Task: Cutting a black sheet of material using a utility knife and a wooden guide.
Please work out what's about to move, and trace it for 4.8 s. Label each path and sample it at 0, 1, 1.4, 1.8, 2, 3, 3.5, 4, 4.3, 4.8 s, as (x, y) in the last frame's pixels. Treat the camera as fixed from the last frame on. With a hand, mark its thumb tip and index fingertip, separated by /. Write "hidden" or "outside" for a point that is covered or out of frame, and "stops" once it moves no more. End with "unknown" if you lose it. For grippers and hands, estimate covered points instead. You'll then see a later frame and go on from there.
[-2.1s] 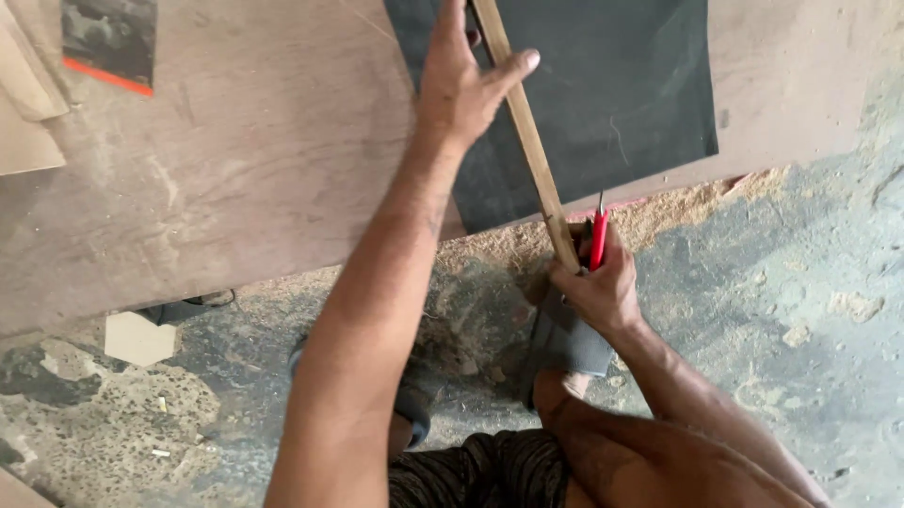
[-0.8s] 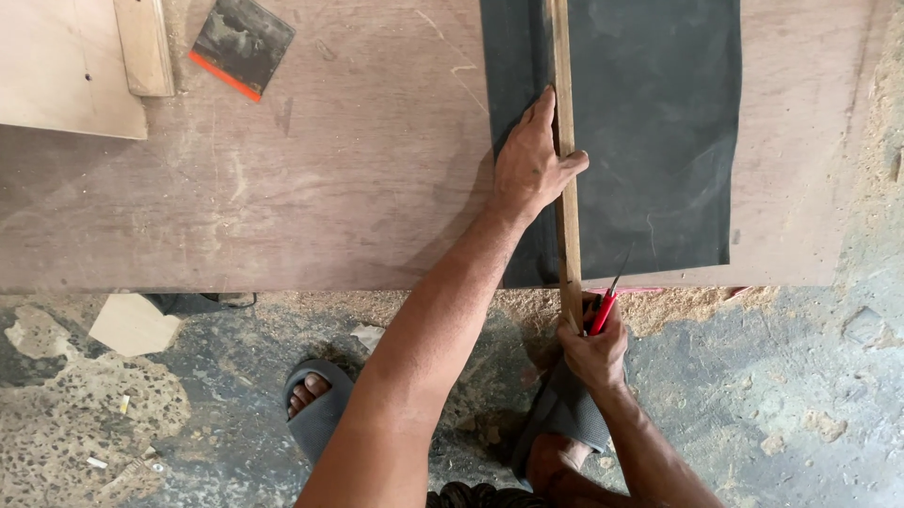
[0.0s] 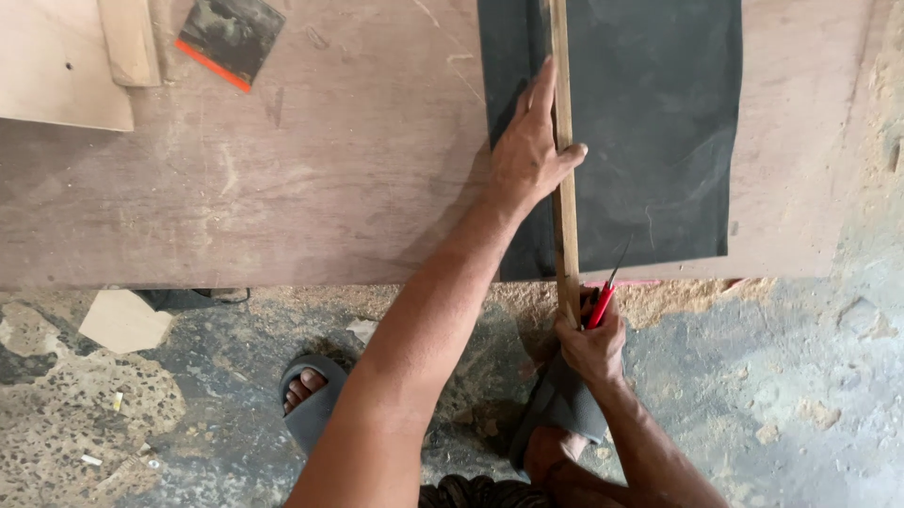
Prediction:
long wooden guide strip: (564, 110) (567, 141) (568, 142) (566, 123) (565, 117) (533, 44) (529, 38) (544, 68) (548, 83) (551, 110)
red utility knife: (602, 302) (605, 299) (603, 299) (600, 302) (599, 302) hidden hidden hidden (595, 56) (622, 235)
left hand: (588, 148)/(545, 57) (573, 133)/(562, 72) (574, 132)/(561, 73) (574, 141)/(568, 60) (565, 141)/(566, 64) (541, 146)/(535, 57) (539, 140)/(533, 49) (545, 151)/(543, 58) stops

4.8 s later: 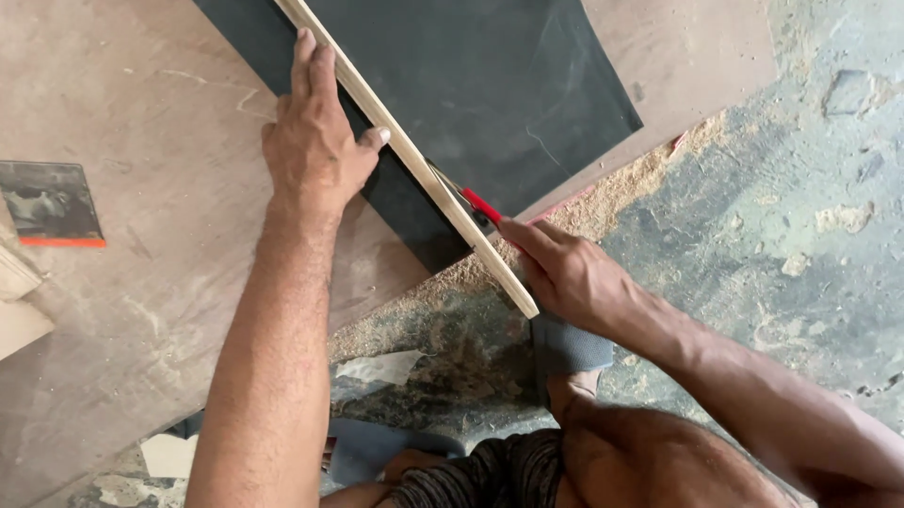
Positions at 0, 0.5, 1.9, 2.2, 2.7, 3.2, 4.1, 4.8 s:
long wooden guide strip: (359, 90) (366, 99) (357, 90) (359, 90) (381, 112) (388, 125) (349, 85) (239, 27)
red utility knife: (480, 206) (543, 290) (495, 289) (497, 291) (513, 287) (513, 287) (521, 268) hidden
left hand: (383, 134)/(317, 41) (382, 135)/(325, 45) (391, 115)/(313, 57) (395, 117)/(320, 61) (389, 102)/(332, 60) (384, 92)/(348, 74) (373, 85)/(282, 7) (314, 129)/(251, 44)
right hand: (518, 252)/(503, 221) (587, 345)/(568, 310) (469, 303)/(478, 260) (470, 304)/(477, 261) (478, 306)/(488, 267) (473, 302)/(484, 258) (490, 266)/(499, 249) unknown

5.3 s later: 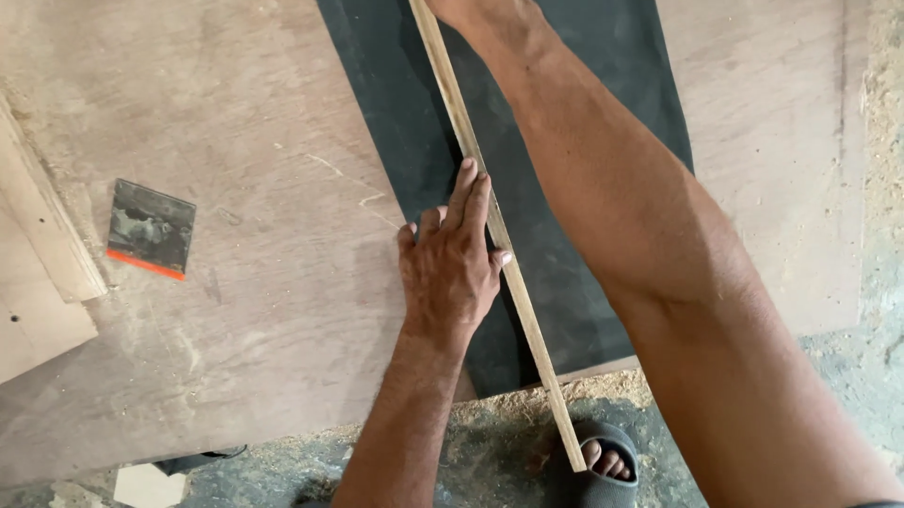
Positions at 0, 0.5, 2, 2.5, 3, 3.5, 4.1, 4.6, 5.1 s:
long wooden guide strip: (477, 169) (488, 188) hidden hidden hidden (525, 302) (528, 329) (526, 331) (548, 359)
red utility knife: hidden hidden (550, 446) (561, 459) (572, 472) (582, 484) outside outside outside

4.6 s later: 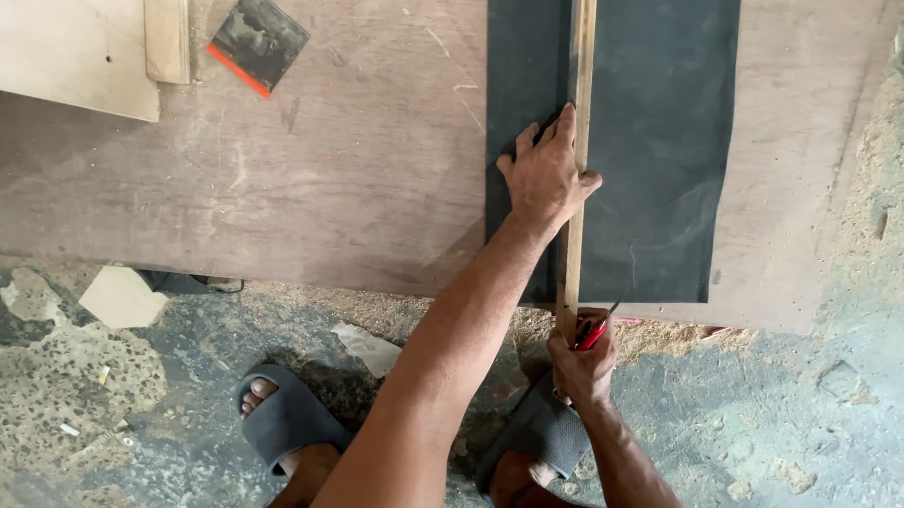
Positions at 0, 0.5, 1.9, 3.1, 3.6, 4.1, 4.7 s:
long wooden guide strip: (581, 134) (590, 168) (590, 183) (564, 80) (561, 68) (567, 94) (583, 135)
red utility knife: (593, 334) (609, 341) (608, 333) hidden hidden outside (616, 224)
left hand: (596, 181)/(570, 106) (603, 167)/(588, 103) (602, 147)/(584, 156) (562, 158)/(563, 95) (566, 152)/(560, 86) (569, 167)/(567, 92) (577, 165)/(576, 94)

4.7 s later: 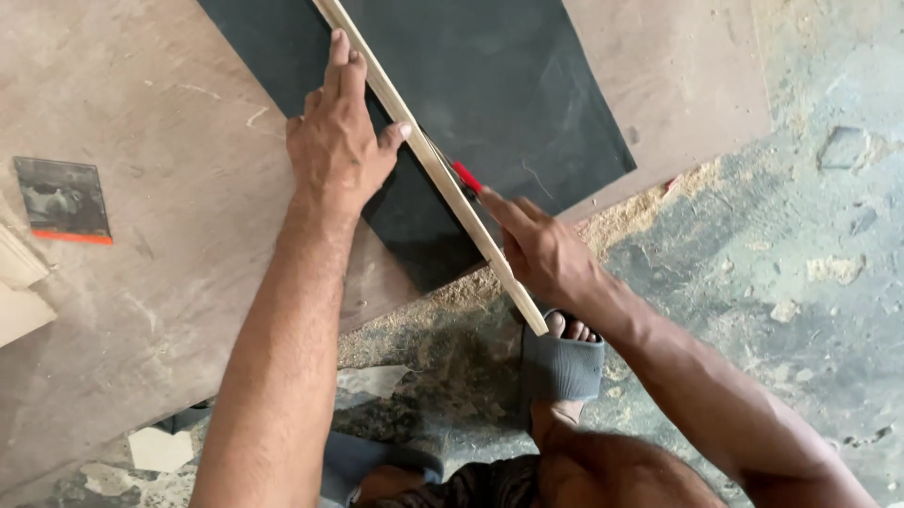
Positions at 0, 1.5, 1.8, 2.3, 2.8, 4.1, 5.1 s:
long wooden guide strip: (387, 96) (360, 91) (357, 94) (358, 94) (355, 96) (378, 124) (265, 41)
red utility knife: (466, 176) (474, 295) (474, 296) (476, 296) (475, 297) (486, 290) hidden
left hand: (402, 131)/(349, 58) (394, 127)/(331, 68) (392, 127)/(331, 72) (394, 128)/(330, 73) (392, 129)/(329, 73) (386, 106)/(336, 61) (336, 147)/(274, 55)
right hand: (507, 227)/(485, 192) (455, 305)/(463, 264) (453, 307)/(460, 265) (453, 305)/(462, 263) (454, 306)/(459, 264) (449, 297)/(459, 253) unknown

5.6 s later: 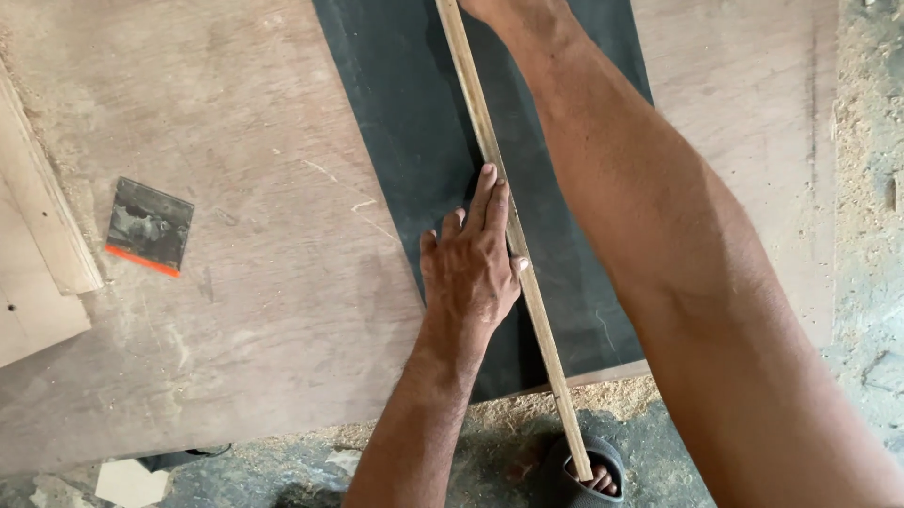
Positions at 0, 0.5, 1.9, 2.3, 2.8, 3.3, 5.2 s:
long wooden guide strip: (496, 169) (504, 190) (528, 234) (511, 215) (518, 225) (519, 229) (539, 270)
red utility knife: hidden hidden (628, 477) (565, 414) (548, 419) (547, 423) (568, 408)
left hand: (519, 262)/(500, 182) (519, 271)/(503, 187) (530, 257)/(515, 178) (537, 264)/(479, 192) (547, 270)/(500, 197) (547, 273)/(500, 200) (548, 230)/(530, 236)

